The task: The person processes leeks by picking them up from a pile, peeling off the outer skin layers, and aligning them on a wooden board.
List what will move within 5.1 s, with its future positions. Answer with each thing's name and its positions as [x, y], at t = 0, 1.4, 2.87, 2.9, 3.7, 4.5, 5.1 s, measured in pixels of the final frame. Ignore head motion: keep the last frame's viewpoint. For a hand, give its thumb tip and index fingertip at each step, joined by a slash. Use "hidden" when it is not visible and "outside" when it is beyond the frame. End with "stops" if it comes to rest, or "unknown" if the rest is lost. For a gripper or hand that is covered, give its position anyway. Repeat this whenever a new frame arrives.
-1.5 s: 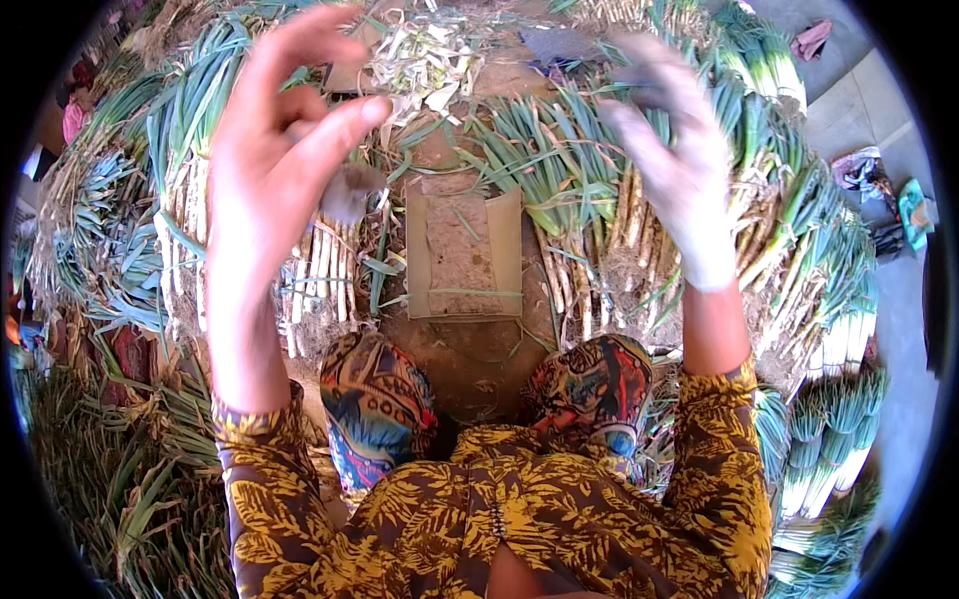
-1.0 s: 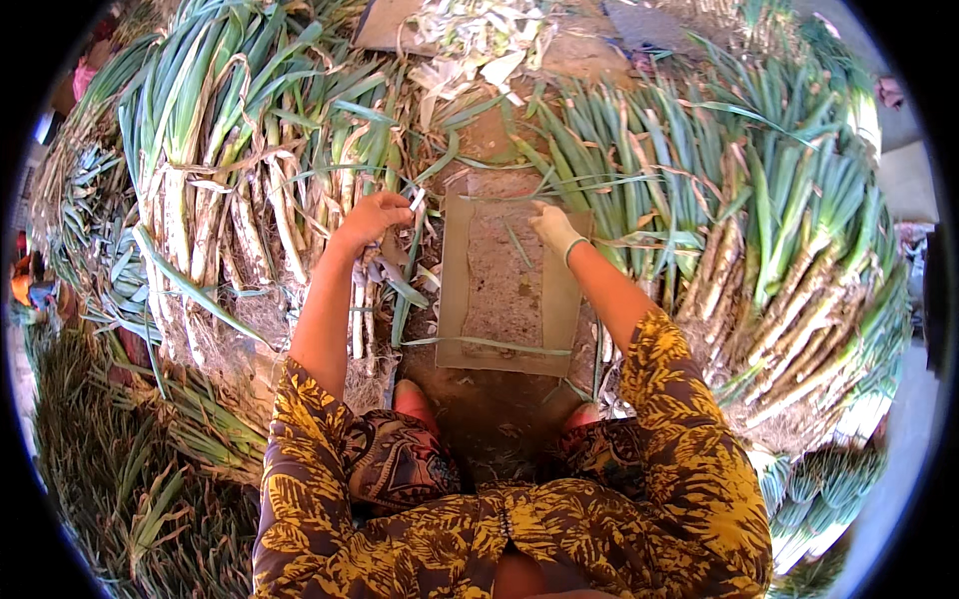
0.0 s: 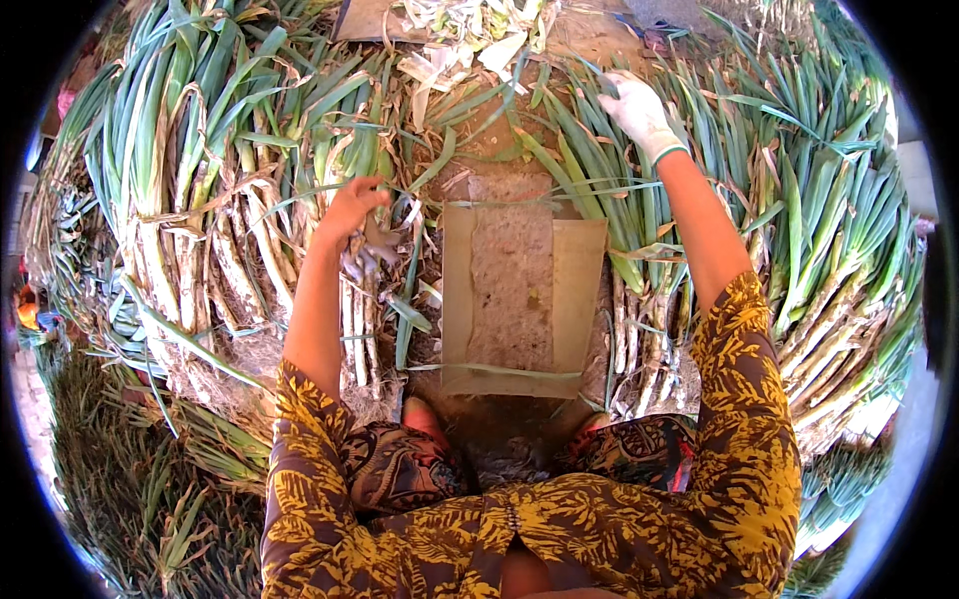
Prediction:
left hand: [386, 195]/[381, 182] [276, 109]/[264, 93] [337, 189]/[339, 183] [338, 189]/[340, 183] [522, 293]/[581, 268] [461, 395]/[481, 362] [520, 379]/[512, 363]
right hand: [601, 96]/[603, 74] [665, 93]/[652, 79] [630, 201]/[623, 195] [631, 202]/[624, 195] [628, 374]/[600, 340] [579, 403]/[607, 363] [528, 391]/[527, 368]

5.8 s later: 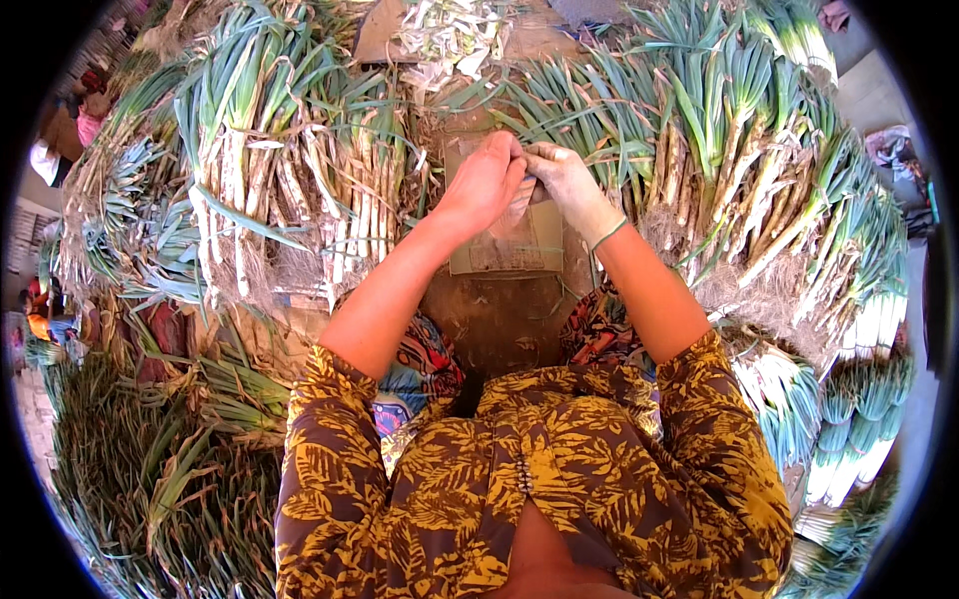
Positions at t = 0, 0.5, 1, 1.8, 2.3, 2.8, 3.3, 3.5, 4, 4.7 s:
bundle of red ties: hidden hidden hidden hidden [728, 404] [728, 404] [728, 404] [737, 414] [724, 435] [833, 407]
left hand: [520, 163]/[511, 158] [493, 72]/[534, 73] [459, 64]/[522, 96] [508, 164]/[502, 143] [541, 185]/[540, 177] [539, 201]/[536, 190] [786, 366]/[782, 352] [770, 418]/[769, 413] [754, 422]/[756, 415] [754, 438]/[753, 430]
right hand: [521, 155]/[512, 155] [480, 169]/[483, 162] [471, 182]/[471, 171] [460, 189]/[470, 167] [514, 195]/[510, 192] [687, 343]/[684, 329] [712, 389]/[730, 382] [713, 389]/[741, 389] [671, 452]/[675, 446] [759, 374]/[762, 386]

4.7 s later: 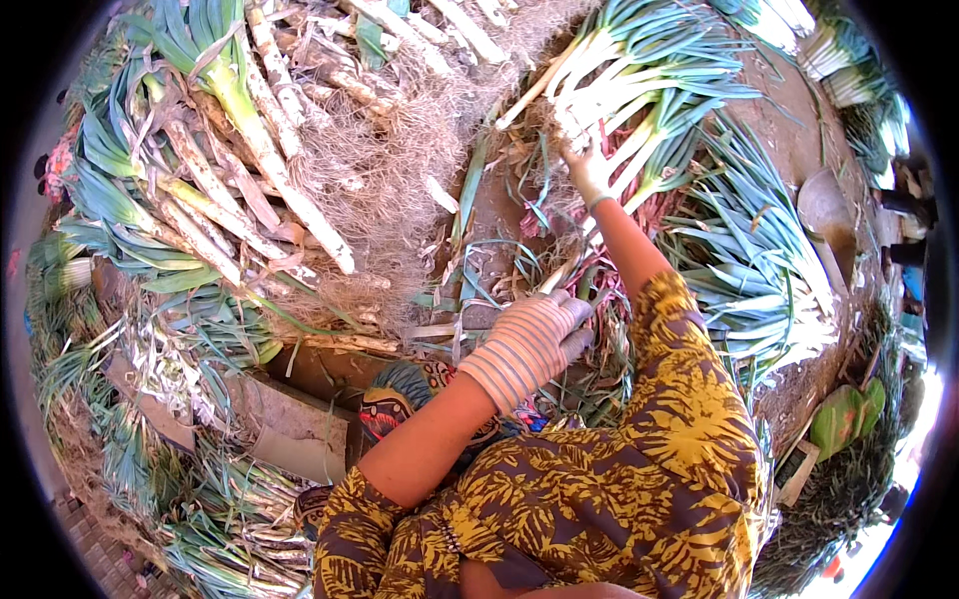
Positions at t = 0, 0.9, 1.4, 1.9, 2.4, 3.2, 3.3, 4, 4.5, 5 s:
bunch of peeled leeks: [626, 87] [627, 92] [638, 155] [644, 133] [645, 127] [645, 127] [645, 127] [645, 127] [645, 127] [636, 141]
left hand: [586, 337]/[583, 312] [557, 305]/[548, 287] [545, 302]/[542, 286] [512, 297]/[508, 283] [542, 299]/[535, 281] [404, 215]/[390, 171] [309, 143]/[281, 103] [296, 131]/[258, 88] [301, 139]/[258, 94] [302, 106]/[272, 69]
right hand: [562, 145]/[587, 137] [590, 175]/[614, 152] [573, 282]/[606, 245] [551, 196]/[573, 171] [556, 162]/[578, 162] [653, 244]/[685, 232] [634, 204]/[670, 182] [568, 54]/[615, 70] [569, 71]/[615, 71] [612, 238]/[629, 211]

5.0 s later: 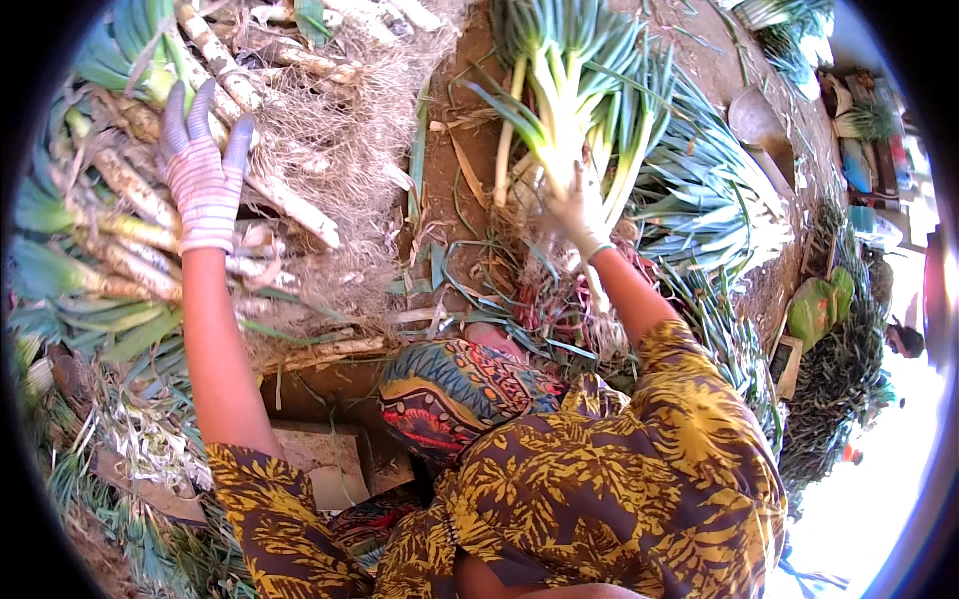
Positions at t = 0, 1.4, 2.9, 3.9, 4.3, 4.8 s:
slender peeled leek: [599, 165] [493, 252] [495, 315] stops
peeled leek with dark leaves: [632, 157] [632, 157] [672, 214] [493, 260] [503, 279] [503, 279]
left hand: [247, 115]/[212, 80] [473, 282]/[466, 277] [463, 270]/[452, 264] [449, 272]/[438, 268] [454, 273]/[448, 268] [467, 281]/[457, 276]
right hand: [557, 196]/[569, 167] [522, 288]/[520, 258] [652, 226]/[641, 216] [532, 324]/[531, 306] [564, 184]/[568, 173] [532, 158]/[556, 137]

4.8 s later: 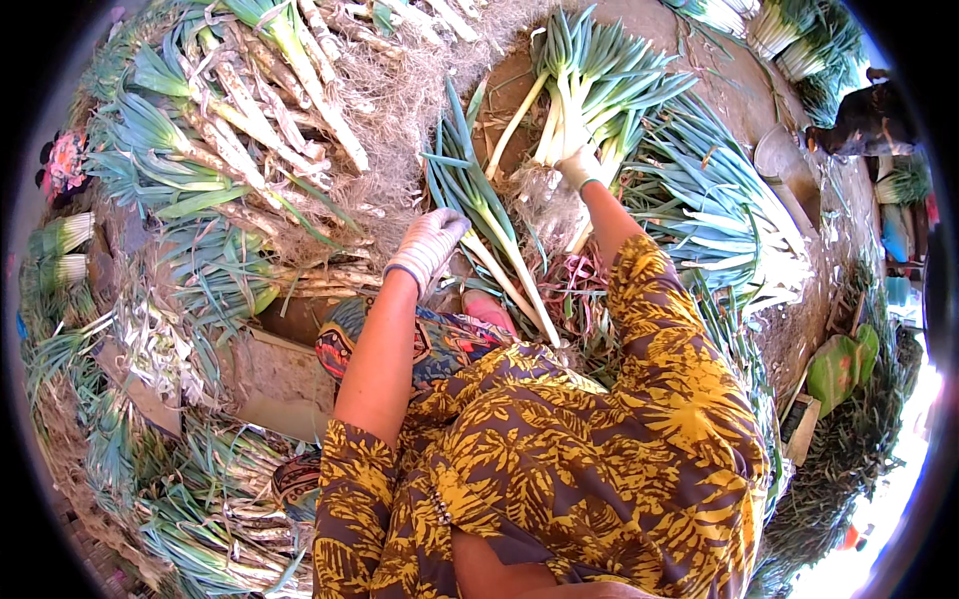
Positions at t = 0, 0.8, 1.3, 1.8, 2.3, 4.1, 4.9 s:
thick leek with long white stem: [569, 117] [477, 193] [490, 167] [318, 193] [244, 270] [175, 286] [188, 312]
long peeled leek: hidden [543, 171] [520, 165] [497, 159] stops
left hand: [469, 224]/[464, 224] [487, 222]/[487, 208] [477, 222]/[497, 204] [314, 175]/[336, 174] [432, 252]/[437, 253] [150, 285]/[138, 278] [147, 328]/[145, 291]
right hand: [558, 163]/[582, 151] [522, 262]/[531, 253] [467, 317]/[465, 286] [425, 324]/[418, 312] [406, 345]/[395, 326] [402, 245]/[399, 234] [310, 280]/[310, 287]

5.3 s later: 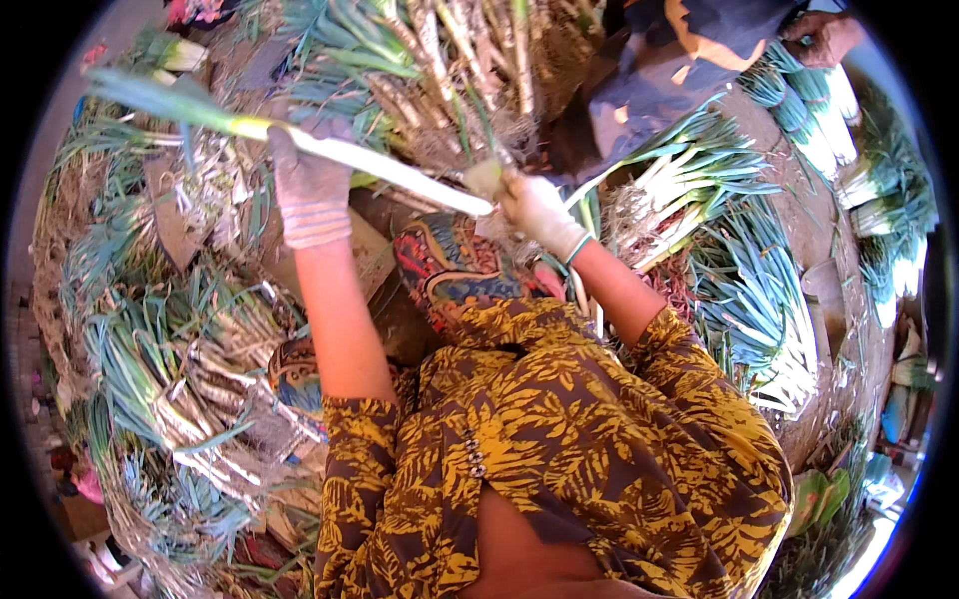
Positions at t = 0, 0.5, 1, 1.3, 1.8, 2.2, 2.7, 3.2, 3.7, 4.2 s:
thick leek with long white stem: [315, 145] [344, 168] [286, 212] [290, 187] [278, 227] [268, 216] [189, 256] [337, 91] [464, 41] [548, 93]
long peeled leek: [607, 174] [607, 174] [607, 174] [607, 174] [607, 174] [607, 174] [607, 174] [608, 182] [668, 172] [553, 62]
left hand: [281, 125]/[294, 105] [314, 158]/[328, 137] [239, 199]/[248, 187] [258, 181]/[275, 160] [214, 214]/[243, 190] [217, 219]/[256, 159] [190, 220]/[194, 186] [421, 117]/[411, 102] [512, 95]/[511, 85] [579, 97]/[581, 84]
right hand: [502, 198]/[506, 188] [457, 193]/[463, 168] [510, 242]/[510, 225] [447, 253]/[426, 200] [443, 292]/[441, 303] [430, 254]/[430, 253] [536, 225]/[535, 212] [550, 215]/[546, 216] [654, 189]/[645, 172] [577, 192]/[560, 177]

